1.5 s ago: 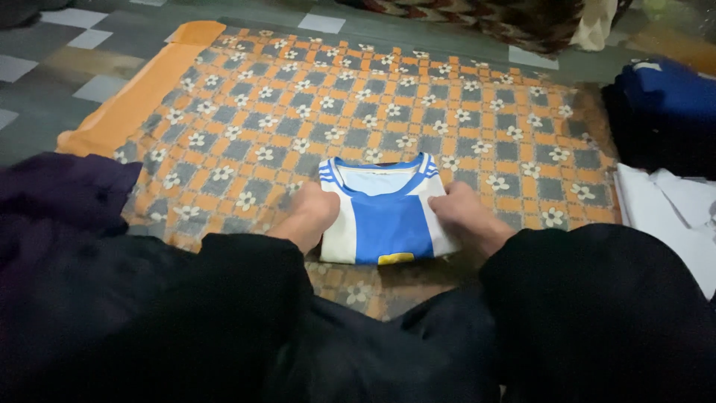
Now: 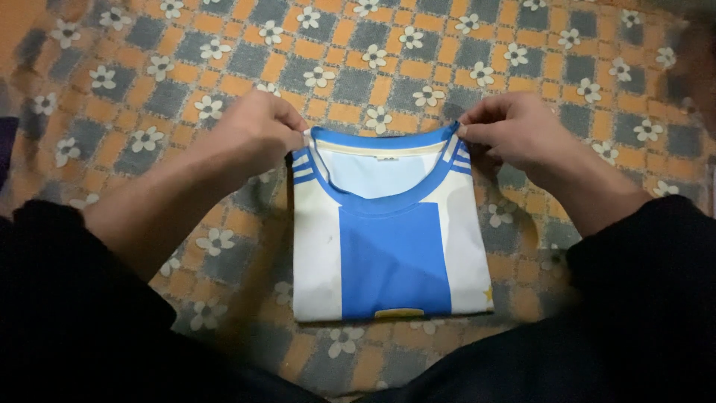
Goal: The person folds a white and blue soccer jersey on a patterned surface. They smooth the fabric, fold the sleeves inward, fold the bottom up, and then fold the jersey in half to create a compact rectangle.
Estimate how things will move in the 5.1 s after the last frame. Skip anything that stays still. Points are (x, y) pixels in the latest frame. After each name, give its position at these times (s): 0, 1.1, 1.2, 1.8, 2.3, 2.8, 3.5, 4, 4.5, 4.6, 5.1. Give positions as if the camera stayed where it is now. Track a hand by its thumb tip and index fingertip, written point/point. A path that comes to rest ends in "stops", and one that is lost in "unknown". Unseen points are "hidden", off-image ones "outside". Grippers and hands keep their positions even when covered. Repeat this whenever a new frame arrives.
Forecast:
white and blue soccer jersey: (389, 226) (390, 227) (390, 227) (390, 226) (389, 226) (387, 227) (386, 228) (389, 226) (388, 193) stops
left hand: (299, 146)/(309, 141) (347, 165)/(337, 191) (332, 157)/(332, 173) (289, 144)/(292, 148) (295, 138)/(294, 138) (300, 134)/(301, 143) (292, 154)/(294, 152) (305, 143)/(299, 151) (308, 113)/(312, 121) (300, 125)/(306, 126) (303, 133)/(298, 140)
right hand: (462, 135)/(460, 133) (439, 138)/(443, 182) (455, 117)/(458, 154) (464, 140)/(471, 136) (465, 138)/(469, 134) (468, 127)/(464, 134) (463, 135)/(469, 147) (449, 140)/(458, 150) (455, 112)/(457, 125) (454, 118)/(457, 130) (454, 141)/(458, 152)

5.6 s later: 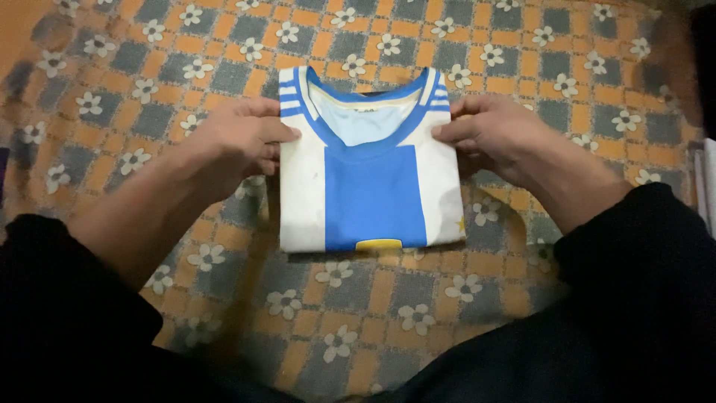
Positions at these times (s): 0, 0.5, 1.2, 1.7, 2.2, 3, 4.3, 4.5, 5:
white and blue soccer jersey: (370, 166) (369, 157) (367, 159) (367, 159) (367, 159) (367, 159) (367, 158) (367, 154) (523, 113)
left hand: (293, 135)/(296, 122) (297, 150)/(289, 152) (318, 161)/(305, 178) (352, 148)/(346, 150) (340, 179)/(336, 204) (345, 178)/(333, 197) (307, 141)/(300, 132) (303, 134)/(300, 114) (445, 78)/(439, 38)
right hand: (435, 135)/(439, 132) (428, 154)/(435, 151) (414, 157)/(430, 153) (397, 125)/(390, 140) (377, 161)/(380, 199) (386, 161)/(395, 197) (427, 136)/(431, 136) (424, 126)/(422, 118) (617, 62)/(591, 33)

